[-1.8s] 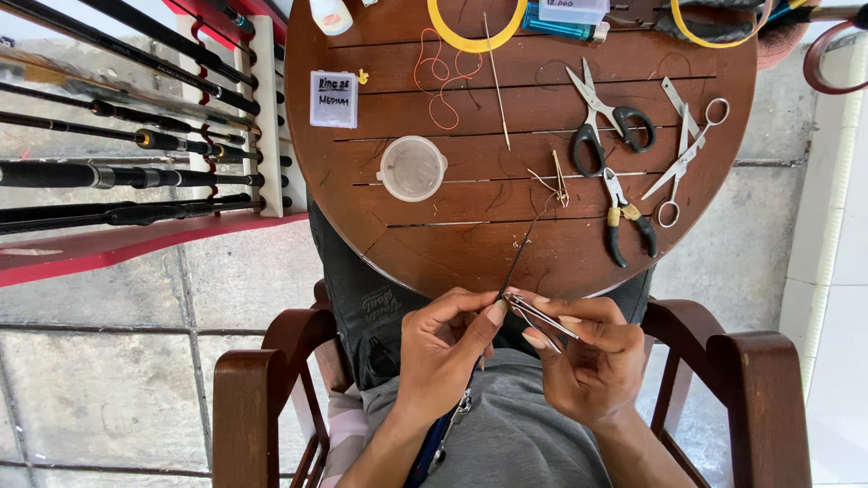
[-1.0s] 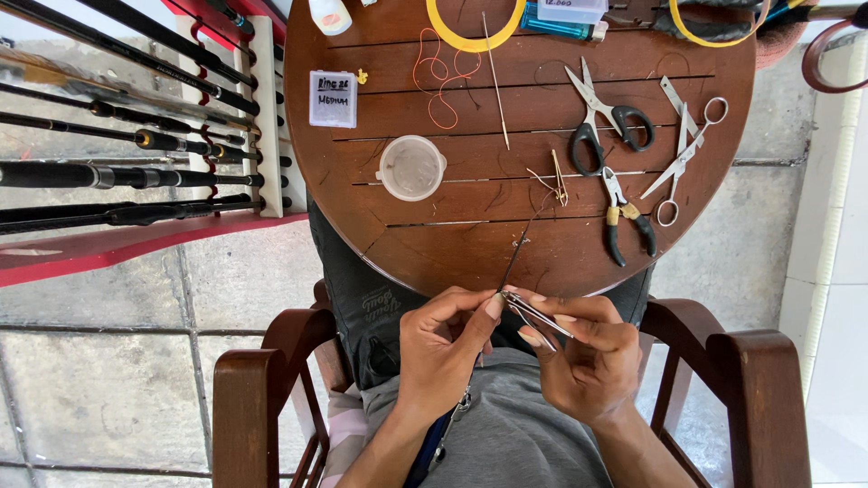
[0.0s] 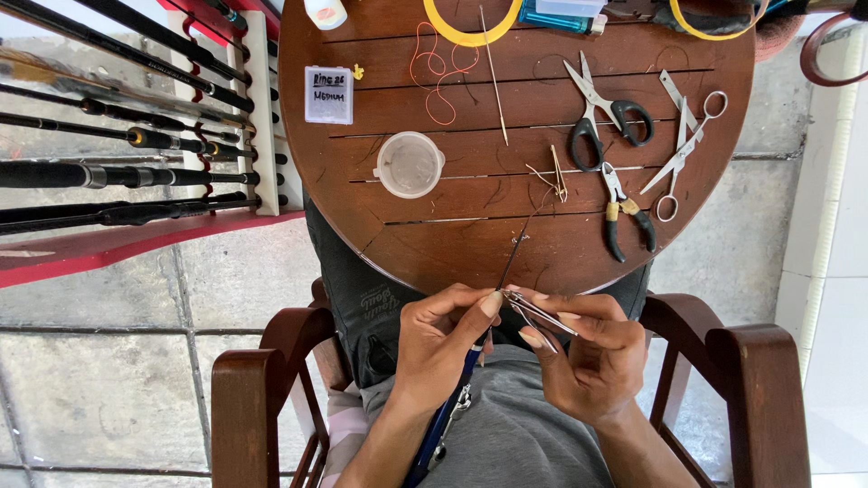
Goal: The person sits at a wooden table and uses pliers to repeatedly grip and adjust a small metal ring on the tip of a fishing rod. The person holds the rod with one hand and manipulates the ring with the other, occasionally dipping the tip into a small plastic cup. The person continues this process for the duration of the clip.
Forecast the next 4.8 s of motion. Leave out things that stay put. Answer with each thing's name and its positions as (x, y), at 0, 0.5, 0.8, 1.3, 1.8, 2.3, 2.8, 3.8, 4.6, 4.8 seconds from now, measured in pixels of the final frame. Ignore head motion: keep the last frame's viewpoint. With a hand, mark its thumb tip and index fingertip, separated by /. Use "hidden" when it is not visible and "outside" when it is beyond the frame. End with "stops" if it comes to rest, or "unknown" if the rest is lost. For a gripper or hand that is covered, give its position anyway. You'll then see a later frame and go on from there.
blue telescopic fishing rod: (477, 344) (475, 345) (475, 345) (474, 344) (474, 339) (486, 352) (490, 361) (465, 338) (457, 332) (456, 331)
silver nail clipper: (540, 313) (540, 314) (543, 314) (551, 305) (551, 310) (586, 263) (633, 208) hidden (557, 245) (552, 245)
left hand: (494, 302)/(503, 299) (494, 302)/(503, 300) (494, 301)/(503, 299) (492, 299)/(502, 289) (467, 279)/(501, 275) (478, 289)/(506, 281) (513, 314)/(520, 298) (478, 294)/(485, 277) (473, 285)/(479, 265) (470, 284)/(476, 265)
right hand: (528, 335)/(579, 327) (528, 336)/(578, 325) (531, 338)/(582, 328) (542, 337)/(594, 317) (504, 298)/(496, 302) (536, 244)/(534, 251) (584, 183)/(575, 192) (540, 263)/(556, 248) (549, 260)/(569, 239) (542, 258)/(560, 240)

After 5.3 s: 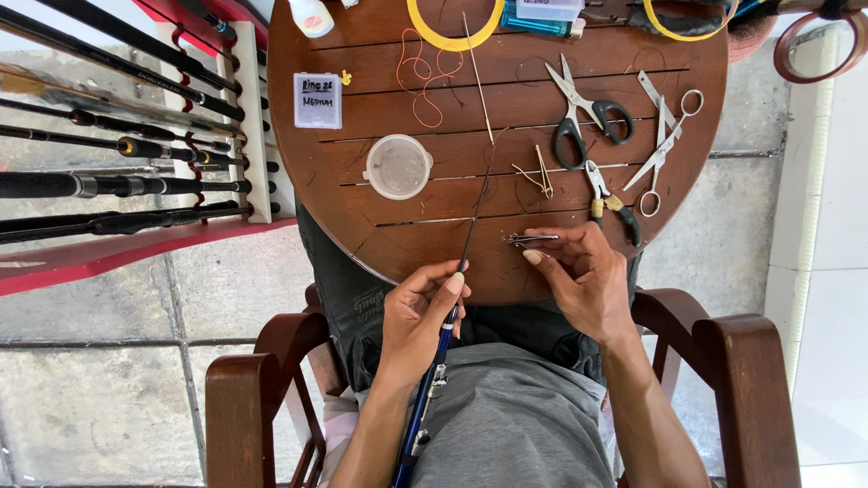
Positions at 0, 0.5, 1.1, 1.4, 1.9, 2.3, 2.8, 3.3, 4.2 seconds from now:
blue telescopic fishing rod: (446, 329) (443, 330) (386, 324) (363, 320) (368, 321) (368, 321) (416, 334) (468, 349) (466, 351)
silver nail clipper: (534, 239) (534, 242) (448, 199) (416, 186) (413, 186) (412, 186) (485, 249) (539, 305) (531, 303)
left hand: (459, 282)/(465, 264) (455, 282)/(461, 264) (389, 272)/(395, 254) (362, 271)/(368, 251) (369, 269)/(376, 252) (369, 270)/(376, 252) (429, 281)/(435, 268) (485, 301)/(489, 290) (485, 302)/(491, 291)
right hand: (529, 252)/(544, 235) (527, 253)/(540, 237) (443, 209)/(460, 195) (405, 197)/(421, 187) (405, 199)/(416, 188) (403, 200)/(414, 189) (480, 267)/(506, 251) (536, 326)/(571, 315) (529, 327)/(560, 310)

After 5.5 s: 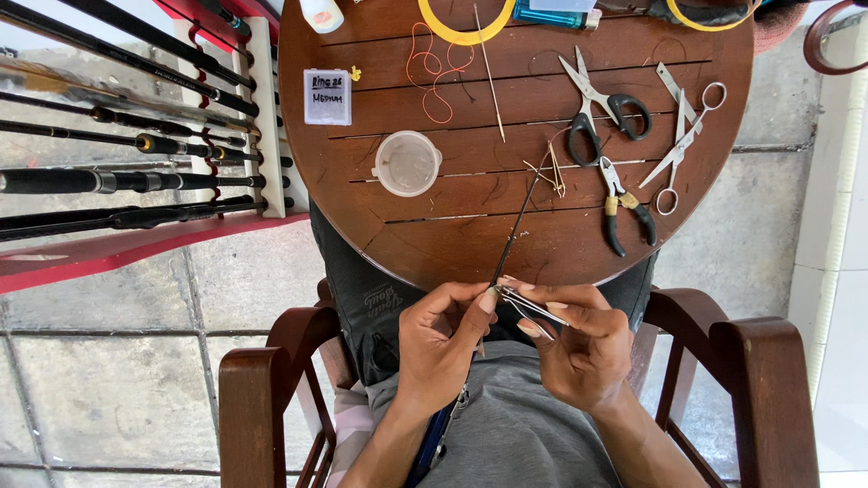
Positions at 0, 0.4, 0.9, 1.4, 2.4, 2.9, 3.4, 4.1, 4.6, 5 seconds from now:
silver nail clipper: (533, 306) (533, 307) (533, 307) (533, 308) (543, 309) (539, 310) (543, 309) (556, 303) (568, 297) (541, 304)
left hand: (490, 298)/(495, 294) (490, 297)/(497, 297) (490, 298)/(495, 294) (490, 297)/(497, 295) (493, 301)/(500, 299) (494, 302)/(499, 300) (493, 303)/(498, 301) (492, 303)/(499, 301) (471, 286)/(497, 278) (465, 271)/(494, 258)
right hand: (525, 326)/(562, 313) (527, 325)/(564, 310) (523, 325)/(562, 314) (527, 326)/(561, 310) (535, 335)/(574, 315) (532, 334)/(564, 311) (537, 335)/(572, 314) (548, 330)/(594, 309) (556, 306)/(549, 288) (482, 292)/(478, 294)

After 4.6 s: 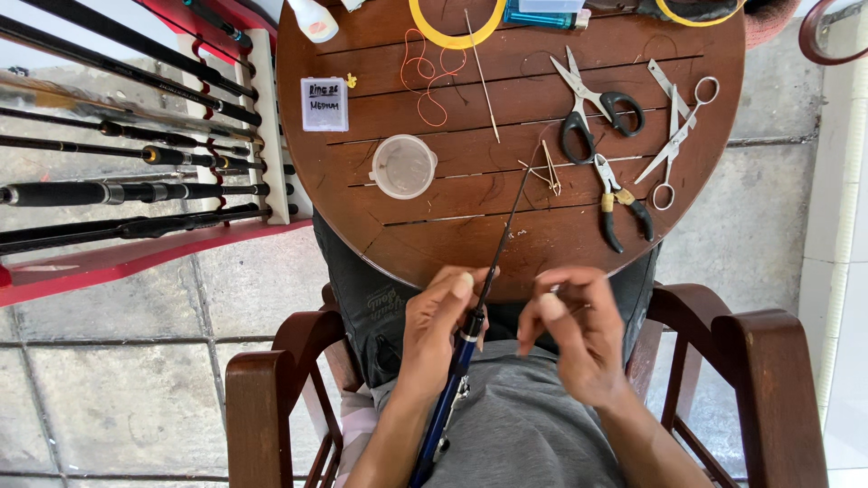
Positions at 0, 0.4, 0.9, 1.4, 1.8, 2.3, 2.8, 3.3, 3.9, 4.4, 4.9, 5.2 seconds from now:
silver nail clipper: (562, 293) (536, 300) (581, 241) (612, 200) (555, 257) (583, 240) (556, 238) (558, 232) (554, 233) stops
left hand: (466, 284)/(492, 276) (461, 270)/(490, 257) (477, 284)/(498, 283) (504, 304)/(507, 296) (486, 292)/(490, 278) (470, 284)/(472, 260) stops
right hand: (550, 302)/(543, 284) (478, 290)/(474, 292) (527, 222)/(530, 228) (562, 178)/(561, 183) (500, 248)/(504, 250) (571, 244)/(565, 236) (544, 255)/(567, 227) (547, 247)/(571, 231) (547, 247)/(569, 230) (545, 246)/(566, 229) (546, 244)/(566, 229) (542, 240)/(561, 219)

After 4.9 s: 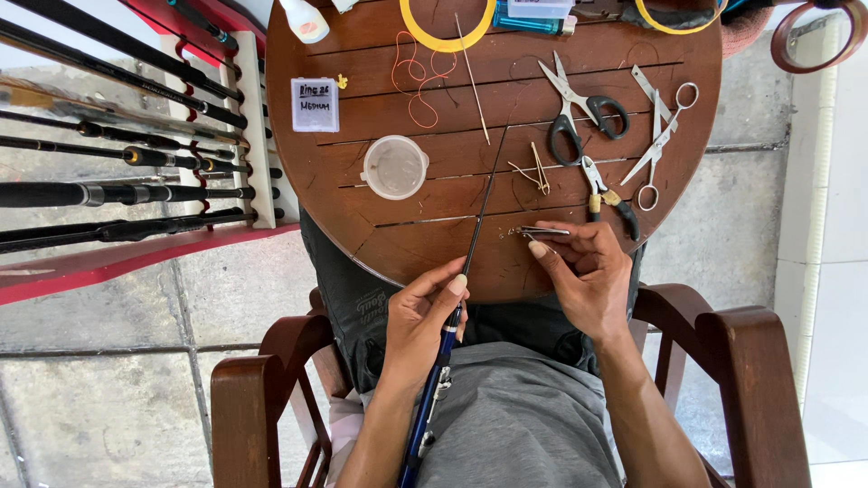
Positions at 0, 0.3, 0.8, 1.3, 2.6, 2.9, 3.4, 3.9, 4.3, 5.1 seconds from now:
blue telescopic fishing rod: (449, 329) (448, 329) (446, 330) (444, 331) (367, 320) (367, 320) (370, 320) (431, 338) (459, 353) (465, 355)
silver nail clipper: (545, 232) (542, 227) (541, 227) (541, 229) (408, 185) (404, 185) (408, 188) (502, 282) (529, 306) (525, 312)
left hand: (462, 285)/(464, 261) (461, 285)/(462, 262) (460, 283)/(461, 260) (458, 283)/(460, 260) (367, 269)/(368, 247) (368, 270)/(371, 247) (371, 270)/(372, 248) (444, 287)/(455, 274) (482, 306)/(481, 288) (486, 305)/(489, 289)
right hand: (537, 244)/(556, 229) (532, 240)/(550, 220) (536, 240)/(549, 221) (534, 239)/(549, 223) (401, 197)/(411, 188) (399, 195)/(407, 186) (409, 198)/(413, 190) (497, 301)/(526, 285) (527, 332)/(559, 317) (521, 334)/(555, 323)

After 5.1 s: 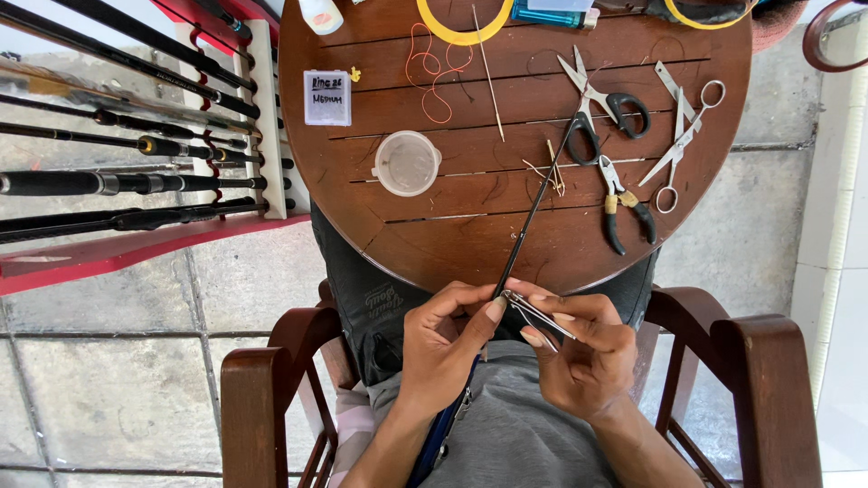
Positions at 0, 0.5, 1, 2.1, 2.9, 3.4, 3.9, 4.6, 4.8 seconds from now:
silver nail clipper: (538, 316) (534, 315) (533, 315) (529, 314) (550, 315) (541, 317) (540, 317) (556, 305) (573, 297)
right hand: (533, 337)/(569, 328) (527, 333)/(558, 315) (526, 335)/(557, 320) (520, 333)/(549, 317) (540, 344)/(584, 326) (530, 341)/(566, 320) (533, 338)/(567, 327) (542, 335)/(585, 315) (571, 313)/(592, 283)

